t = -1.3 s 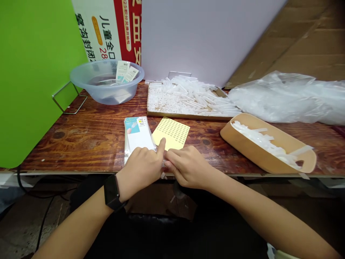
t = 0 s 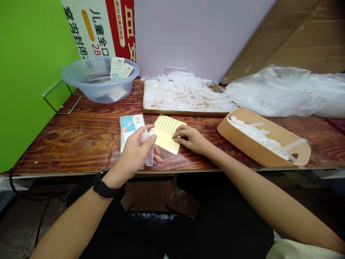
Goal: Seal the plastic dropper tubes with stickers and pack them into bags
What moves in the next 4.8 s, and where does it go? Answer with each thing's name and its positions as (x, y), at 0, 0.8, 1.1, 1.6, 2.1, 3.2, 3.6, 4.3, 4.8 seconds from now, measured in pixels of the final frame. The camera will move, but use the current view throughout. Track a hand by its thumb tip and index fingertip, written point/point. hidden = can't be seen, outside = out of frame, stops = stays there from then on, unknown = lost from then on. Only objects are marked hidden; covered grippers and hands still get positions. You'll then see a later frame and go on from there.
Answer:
first bunch of clear plastic droppers: (149, 144) (148, 137) (145, 138) (141, 131) (142, 170) (161, 131) (159, 127) (141, 133) (141, 130)
clear packaging bag with printed card: (132, 128) (132, 128) (132, 128) (132, 128) (132, 128) (150, 134) (149, 120) (132, 127) (141, 127)
white adhesive backing strip: hidden hidden hidden hidden hidden hidden hidden (160, 143) (181, 148)
left hand: (157, 134)/(154, 126) (148, 122)/(147, 134) (146, 125)/(146, 134) (140, 122)/(139, 123) (178, 177)/(167, 182) (161, 139)/(164, 141) (172, 152)/(178, 141) (135, 114)/(131, 113) (129, 114)/(134, 109)
right hand: (174, 139)/(173, 140) (160, 142)/(159, 147) (156, 143)/(160, 139) (158, 136)/(156, 138) (155, 161)/(145, 161) (176, 135)/(179, 133) (170, 124)/(171, 121) (155, 151)/(151, 127) (153, 140)/(160, 126)

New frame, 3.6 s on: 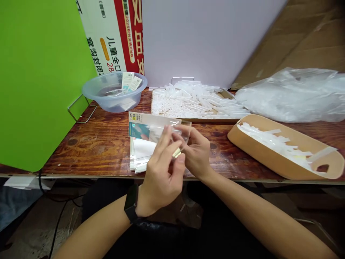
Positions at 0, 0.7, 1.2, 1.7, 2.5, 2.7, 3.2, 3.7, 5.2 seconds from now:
first bunch of clear plastic droppers: (165, 135) (148, 141) (148, 138) (151, 139) (152, 138) (132, 132) (147, 133) hidden hidden
clear packaging bag with printed card: (156, 129) (141, 135) (149, 136) (158, 138) (158, 138) (137, 133) (150, 134) (160, 177) (163, 135)
white adhesive backing strip: hidden (166, 150) (186, 155) (196, 169) (196, 169) (173, 155) (184, 161) (206, 184) (199, 156)
left hand: (178, 159)/(182, 149) (143, 125)/(140, 123) (138, 125)/(142, 120) unknown
right hand: (176, 133)/(176, 130) (162, 157)/(158, 136) (160, 148)/(166, 135) (163, 145)/(167, 134) (164, 146)/(165, 142) (167, 148)/(168, 139) (162, 149)/(163, 153) (169, 173)/(179, 174) (197, 157)/(192, 160)

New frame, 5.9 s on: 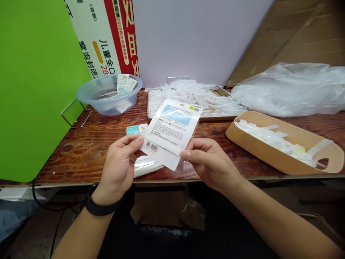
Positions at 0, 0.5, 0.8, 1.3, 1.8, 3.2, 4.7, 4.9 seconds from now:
clear packaging bag with printed card: (172, 133) (182, 121) (165, 132) (173, 127) (179, 129) (173, 135) (168, 146) (172, 154)
white adhesive backing strip: (162, 144) (160, 128) (156, 132) (171, 133) hidden (168, 127) hidden hidden
left hand: (147, 136)/(144, 136) (170, 152)/(172, 158) (163, 148)/(162, 158) (165, 151)/(164, 161) (166, 153)/(166, 163) (168, 153)/(172, 151) (155, 144)/(158, 141) (164, 152)/(166, 149)
right hand: (178, 152)/(188, 160) (171, 150)/(171, 162) (178, 153)/(173, 150) (167, 158)/(166, 156) (165, 157)/(169, 157) (189, 136)/(190, 127) (166, 173)/(157, 175) (169, 155)/(171, 140)

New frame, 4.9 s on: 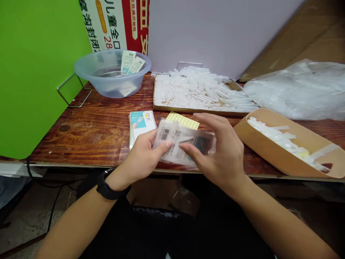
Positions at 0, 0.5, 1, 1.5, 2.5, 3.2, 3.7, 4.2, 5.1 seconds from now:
clear packaging bag with printed card: (183, 144) (186, 154) (196, 163) (194, 174) (149, 96) hidden hidden hidden hidden
second bunch of clear plastic droppers: hidden hidden hidden hidden hidden hidden hidden (165, 136) (154, 132)
left hand: (175, 140)/(176, 138) (184, 150)/(184, 147) (191, 147)/(188, 157) (194, 159)/(184, 168) (134, 101)/(139, 104) (176, 148)/(174, 127) (167, 142)/(168, 123) (151, 139)/(156, 121) (152, 141)/(159, 141)
right hand: (179, 144)/(185, 128) (274, 106)/(266, 106) (285, 106)/(278, 106) (190, 155)/(192, 160) (208, 129)/(201, 140) (198, 94)/(201, 92) (194, 91)/(196, 91) (164, 142)/(154, 137) (163, 103)/(164, 101)

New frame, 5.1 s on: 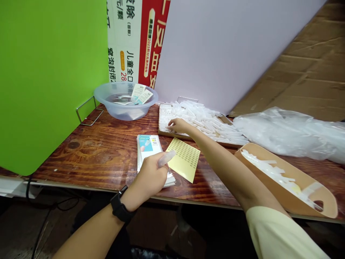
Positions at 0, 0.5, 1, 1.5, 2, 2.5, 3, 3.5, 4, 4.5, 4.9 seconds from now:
left hand: (163, 167)/(171, 168) (162, 167)/(165, 170) (163, 166)/(166, 170) (164, 166)/(167, 167) (163, 164)/(165, 167) (166, 166)/(167, 169) (166, 166)/(166, 170) (166, 167)/(167, 170) (166, 167)/(165, 170) (163, 164)/(163, 169) (160, 168)/(159, 173)
right hand: (168, 129)/(169, 127) (166, 130)/(168, 130) (169, 131)/(171, 131) (174, 132)/(173, 131) (179, 125)/(178, 124) (176, 126)/(173, 128) (174, 129)/(169, 130) (178, 127)/(176, 127) (182, 129)/(180, 129) (183, 144)/(185, 145) (181, 163)/(182, 165)

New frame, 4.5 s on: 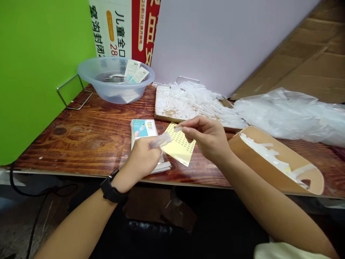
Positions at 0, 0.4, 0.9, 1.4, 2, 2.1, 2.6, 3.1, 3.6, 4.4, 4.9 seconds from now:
second bunch of clear plastic droppers: (160, 141) (164, 145) (166, 150) (169, 149) (167, 154) (166, 152) (170, 150) (171, 151) (171, 150) (162, 141) (164, 138)
left hand: (157, 150)/(157, 155) (154, 153)/(153, 158) (156, 157)/(155, 163) (155, 155)/(154, 160) (154, 157)/(156, 162) (155, 156)/(157, 161) (159, 155)/(164, 161) (161, 155)/(165, 161) (158, 155)/(164, 160) (155, 151)/(157, 154) (155, 151)/(155, 153)
right hand: (180, 127)/(181, 128) (176, 148)/(178, 149) (175, 155)/(177, 157) (188, 148)/(186, 149) (180, 157)/(181, 159) (179, 148)/(177, 150) (194, 109)/(190, 104) (189, 108)/(190, 107) (195, 100)/(195, 102) (187, 108)/(188, 110) (179, 139)/(179, 135)

